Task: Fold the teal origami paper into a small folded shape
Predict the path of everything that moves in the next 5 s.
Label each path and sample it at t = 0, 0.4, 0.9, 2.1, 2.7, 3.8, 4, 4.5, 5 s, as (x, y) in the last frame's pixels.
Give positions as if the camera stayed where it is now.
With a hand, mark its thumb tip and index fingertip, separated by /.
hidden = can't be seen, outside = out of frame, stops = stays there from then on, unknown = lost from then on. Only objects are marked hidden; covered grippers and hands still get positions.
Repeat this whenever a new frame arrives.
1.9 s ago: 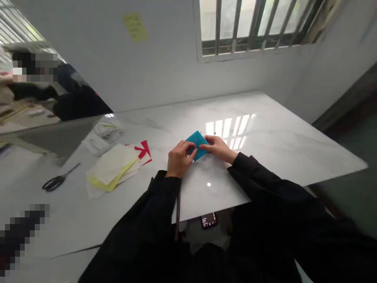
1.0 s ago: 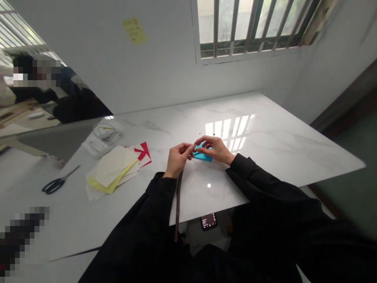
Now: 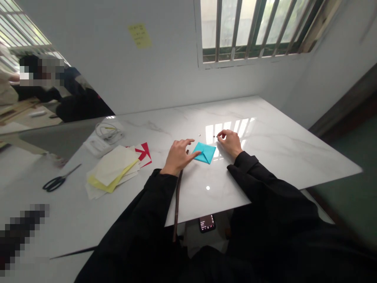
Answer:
teal origami paper: (204, 153) (205, 152) (197, 146) (197, 142) (200, 144) (197, 143) (194, 140) (195, 140) (191, 142)
left hand: (200, 153)/(196, 143) (199, 152)/(199, 150) (187, 137)/(187, 138) (195, 145)/(190, 141) (198, 144)/(191, 148) (190, 139)/(187, 138) (186, 138)/(183, 138) (188, 138)/(185, 136) (182, 142)/(184, 140)
right hand: (219, 137)/(217, 137) (219, 137)/(216, 136) (197, 150)/(198, 132) (202, 143)/(200, 140) (202, 142)/(201, 141) (207, 143)/(204, 133) (206, 137)/(206, 129) (208, 142)/(204, 135) (202, 143)/(200, 134)

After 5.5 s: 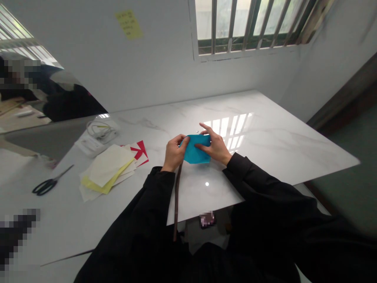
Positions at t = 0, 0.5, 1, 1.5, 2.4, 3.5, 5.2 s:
teal origami paper: (197, 149) (196, 148) (196, 146) (197, 147) (195, 138) (70, 140) (116, 162)
left hand: (191, 137)/(189, 144) (192, 138)/(193, 141) (191, 137)/(190, 142) (194, 140)/(194, 141) (183, 133)/(181, 141) (106, 161)/(103, 154) (124, 164)/(122, 161)
right hand: (197, 145)/(199, 124) (192, 153)/(201, 121) (196, 145)/(202, 122) (198, 143)/(205, 119) (205, 128)/(204, 134) (199, 139)/(196, 138) (200, 141)/(197, 140)

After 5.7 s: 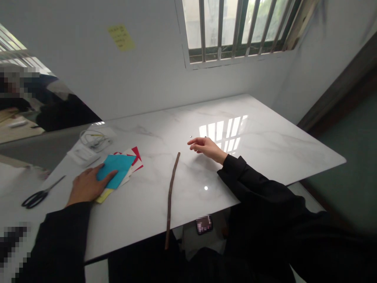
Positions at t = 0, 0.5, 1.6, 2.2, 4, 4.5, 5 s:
teal origami paper: (116, 169) (152, 159) (147, 158) (146, 159) (236, 132) (233, 130) (233, 130)
stack of cream, yellow and red papers: (117, 173) (147, 167) (144, 167) (144, 167) (233, 136) (231, 133) (229, 133)
long brown stick: (170, 199) (170, 199) (170, 199) (170, 199) (170, 199) (177, 199) (206, 186)
left hand: (115, 171)/(104, 165) (152, 158)/(142, 151) (145, 157)/(132, 151) (141, 156)/(130, 150) (150, 160)/(149, 151) (180, 170)/(188, 171) (189, 159)/(198, 161)
right hand: (191, 146)/(188, 145) (156, 150)/(162, 140) (160, 144)/(164, 143) (151, 157)/(156, 154) (241, 134)/(243, 130) (239, 128)/(244, 118) (224, 138)/(226, 129)

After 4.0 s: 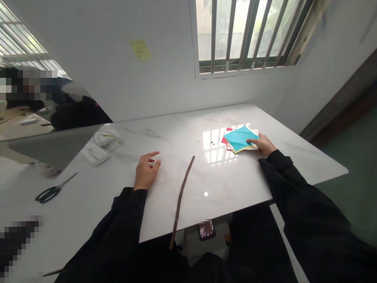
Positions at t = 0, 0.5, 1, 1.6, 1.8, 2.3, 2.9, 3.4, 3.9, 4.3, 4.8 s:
teal origami paper: (241, 138) (238, 136) (238, 136) (239, 136) (239, 135) (233, 124) (190, 152) (190, 150) (186, 150) stops
long brown stick: (180, 200) (187, 198) (215, 188) stops
left hand: (159, 161)/(159, 152) (187, 172)/(195, 174) (196, 162)/(205, 164) (182, 155)/(188, 154) (181, 154)/(187, 154) (180, 152)/(184, 152) (177, 142)/(189, 140) (178, 144)/(186, 140) (182, 148)/(174, 139) (179, 147)/(175, 138) (185, 149)/(175, 145)
right hand: (247, 140)/(248, 136) (244, 135)/(250, 126) (229, 144)/(231, 135) (233, 141)/(231, 137) (234, 141)/(232, 138) (245, 115)/(239, 113) (202, 149)/(201, 148) (204, 148)/(202, 146) (208, 138)/(202, 141) (201, 149)/(199, 142) (200, 151)/(199, 143)

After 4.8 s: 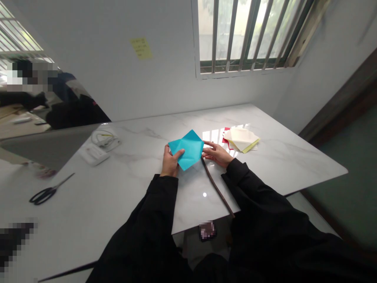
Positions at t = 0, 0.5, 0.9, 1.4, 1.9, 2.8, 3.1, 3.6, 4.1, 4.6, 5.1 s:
teal origami paper: (187, 149) (195, 150) (197, 150) (197, 152) (196, 153) (195, 155) (195, 154) (185, 149) (186, 150) (187, 148) (186, 147)
left hand: (186, 149)/(176, 144) (188, 147)/(184, 148) (191, 150)/(184, 141) (195, 153)/(192, 147) (196, 155)/(192, 146) (196, 154)/(194, 148) (196, 153)/(193, 148) (186, 148)/(183, 144) (189, 149)/(186, 145) stops
right hand: (201, 150)/(200, 143) (201, 151)/(200, 145) (202, 151)/(200, 146) (201, 152)/(200, 147) (201, 153)/(199, 147) (200, 157)/(198, 148) (198, 157)/(197, 146) (198, 161)/(192, 147) (196, 159)/(194, 156) (196, 160)/(193, 159) (196, 156)/(195, 157)

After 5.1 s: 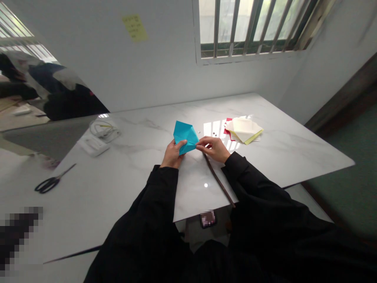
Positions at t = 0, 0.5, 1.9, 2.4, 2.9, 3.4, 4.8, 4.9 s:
teal origami paper: (186, 138) (185, 138) (197, 144) (197, 143) (209, 133) (206, 135) stops
left hand: (189, 140)/(185, 138) (189, 140)/(185, 138) (199, 146)/(196, 140) (199, 144)/(196, 137) (203, 151)/(202, 136) (204, 147)/(202, 143) (200, 143)/(194, 145) (200, 143)/(194, 145)
right hand: (195, 147)/(195, 148) (197, 144)/(197, 145) (198, 145)/(198, 144) (198, 145)/(200, 147) (207, 134)/(210, 136) (205, 138)/(207, 139) stops

